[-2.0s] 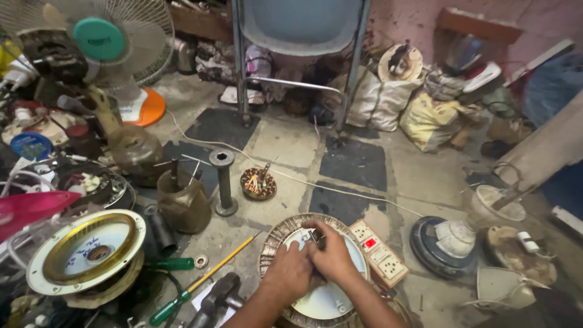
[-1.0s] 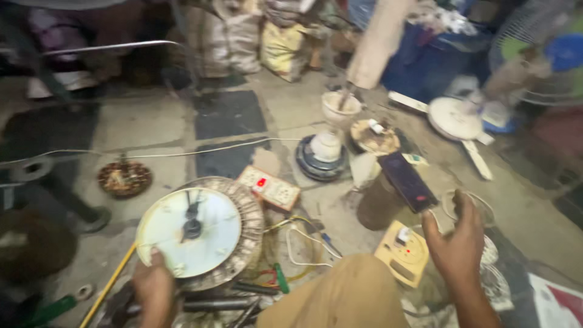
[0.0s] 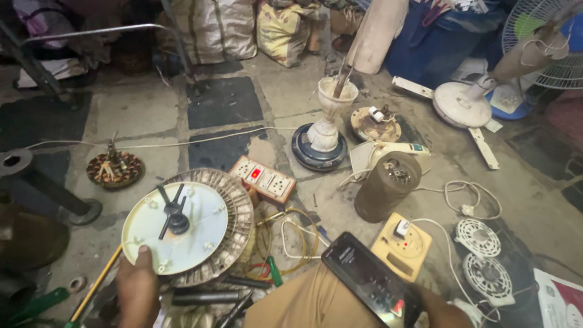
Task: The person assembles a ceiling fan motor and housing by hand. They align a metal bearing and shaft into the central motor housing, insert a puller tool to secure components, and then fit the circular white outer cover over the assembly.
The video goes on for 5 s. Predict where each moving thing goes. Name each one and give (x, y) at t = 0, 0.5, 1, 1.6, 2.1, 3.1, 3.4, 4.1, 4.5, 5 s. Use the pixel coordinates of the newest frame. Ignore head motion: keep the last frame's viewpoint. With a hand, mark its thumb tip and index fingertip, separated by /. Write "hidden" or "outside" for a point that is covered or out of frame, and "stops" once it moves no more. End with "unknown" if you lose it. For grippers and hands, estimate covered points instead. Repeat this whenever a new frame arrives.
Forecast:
round white fan motor cover: (175, 228) (177, 223) (180, 225) (177, 227) (166, 234) (166, 237) (167, 234) (169, 230) (169, 229) (166, 233)
metal T-handle bearing puller: (175, 215) (175, 215) (175, 215) (175, 215) (175, 215) (174, 207) (174, 202) (183, 211) stops
black smartphone: (369, 279) (376, 303) (345, 275) stops
left hand: (144, 248)/(144, 243) (146, 244)/(145, 239) (149, 248)/(154, 242) (146, 248)/(151, 244) (133, 251)/(98, 243) (193, 216)/(165, 209) (196, 214)/(166, 209) (197, 208)/(160, 213) (197, 206)/(160, 204) (197, 209)/(164, 206)
right hand: (390, 310)/(415, 271) (408, 327)/(421, 292) (432, 278)/(424, 262) (290, 321)/(280, 308) outside/(240, 323) (176, 294)/(193, 223) (174, 291)/(177, 217) (172, 276)/(170, 225) (168, 266)/(175, 223) (159, 287)/(166, 234)

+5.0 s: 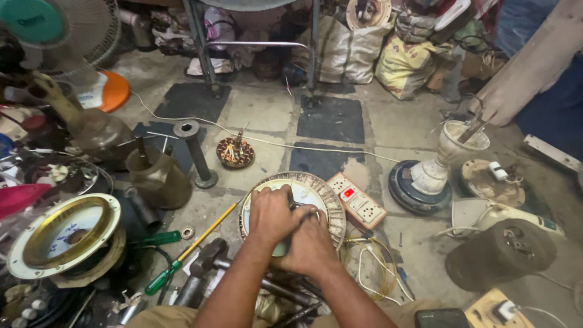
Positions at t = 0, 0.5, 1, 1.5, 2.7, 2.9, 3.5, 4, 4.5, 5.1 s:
round white fan motor cover: (285, 219) (286, 213) (286, 217) (286, 216) (326, 302) (339, 304) outside (332, 321) outside outside
metal T-handle bearing puller: (295, 204) (296, 206) (295, 209) (290, 205) (325, 292) (343, 301) outside outside outside outside
left hand: (314, 208)/(287, 195) (313, 210)/(287, 196) (311, 218)/(287, 191) (259, 228)/(237, 222) (315, 319)/(321, 281) outside/(333, 299) outside outside/(323, 313) outside/(348, 325) outside
right hand: (269, 261)/(282, 220) (269, 252)/(286, 224) (269, 265)/(292, 224) (321, 234)/(331, 216) (338, 286)/(332, 262) (371, 279)/(338, 282) (384, 313)/outside (356, 288)/(340, 318) (356, 314)/(342, 326) (352, 319)/outside

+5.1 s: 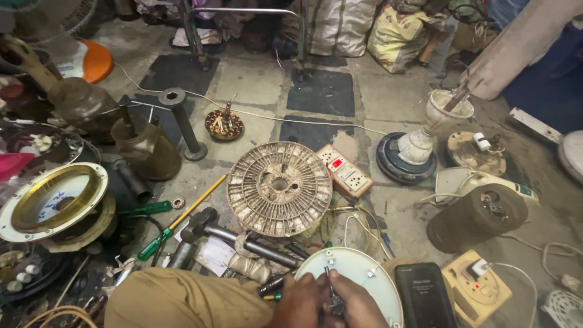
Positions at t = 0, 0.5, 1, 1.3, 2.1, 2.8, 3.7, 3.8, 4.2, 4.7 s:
round white fan motor cover: (349, 296) (353, 285) (312, 227) (309, 224) (286, 208) (282, 222) (271, 190) (273, 182) (271, 182) (277, 186)
metal T-handle bearing puller: (332, 294) (344, 277) (328, 220) (322, 217) (294, 195) (281, 208) (280, 188) (277, 180) (273, 172) (279, 175)
left hand: (330, 305)/(332, 287) (334, 295)/(337, 291) (297, 226)/(280, 191) (281, 216)/(287, 219) (301, 240)/(272, 204) (280, 226)/(268, 217) (272, 196)/(262, 181) (272, 182)/(264, 174) (274, 186)/(262, 174) (283, 196)/(270, 183)
right hand: (335, 274)/(322, 287) (355, 255)/(340, 261) (341, 200)/(327, 199) (339, 199)/(320, 194) (280, 201)/(299, 192) (276, 194)/(286, 202) (286, 210)/(283, 173) (276, 188)/(294, 172) (268, 164)/(275, 163) (295, 182)/(299, 167)

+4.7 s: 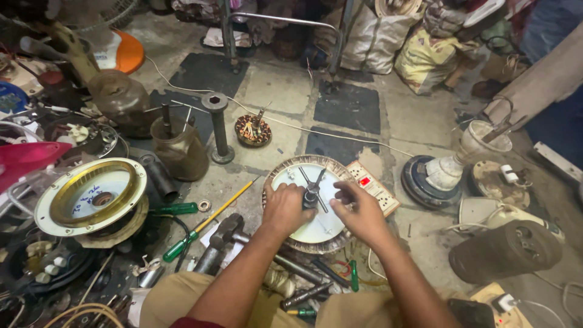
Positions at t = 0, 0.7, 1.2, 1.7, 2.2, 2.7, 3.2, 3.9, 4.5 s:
black smartphone: (472, 314) (468, 316) (462, 327) outside (463, 325) stops
left hand: (315, 213)/(302, 199) (308, 216)/(299, 200) (312, 216)/(300, 199) (309, 215)/(296, 192) (298, 219)/(292, 198) (293, 215)/(291, 202) (314, 211)/(302, 195) stops
right hand: (331, 202)/(335, 186) (457, 301)/(469, 282) (467, 326)/(481, 320) outside (308, 204)/(323, 182) (314, 200)/(320, 187) (319, 218)/(323, 185) stops

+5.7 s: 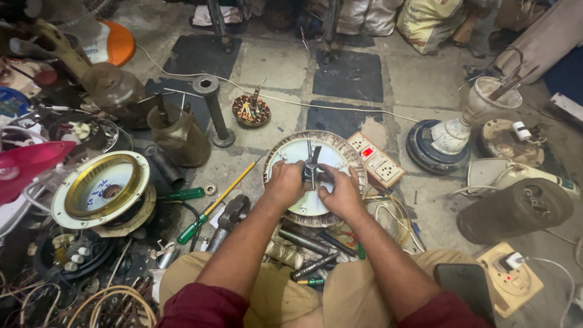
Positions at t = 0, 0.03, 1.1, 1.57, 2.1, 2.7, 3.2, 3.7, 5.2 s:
right hand: (322, 189)/(319, 166) (322, 189)/(319, 166) (324, 168)/(301, 146) (309, 160)/(298, 145) (314, 161)/(303, 154) (320, 181)/(315, 165) (319, 179)/(315, 167) (318, 180)/(316, 168) (316, 182)/(316, 170)

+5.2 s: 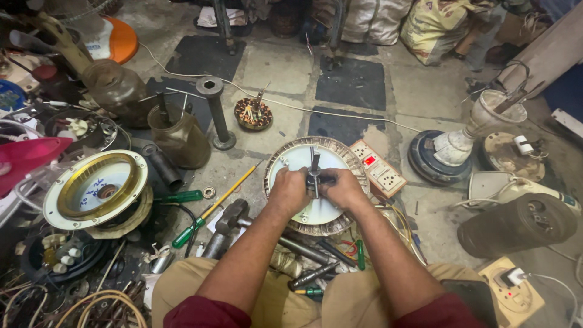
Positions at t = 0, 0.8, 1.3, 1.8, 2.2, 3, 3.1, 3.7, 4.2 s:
right hand: (318, 188)/(318, 176) (326, 184)/(320, 163) (321, 192)/(306, 161) (311, 181)/(325, 162) (312, 180)/(323, 163) (314, 183)/(315, 158) (313, 182)/(321, 160) (328, 181)/(314, 157) (323, 186)/(314, 161)

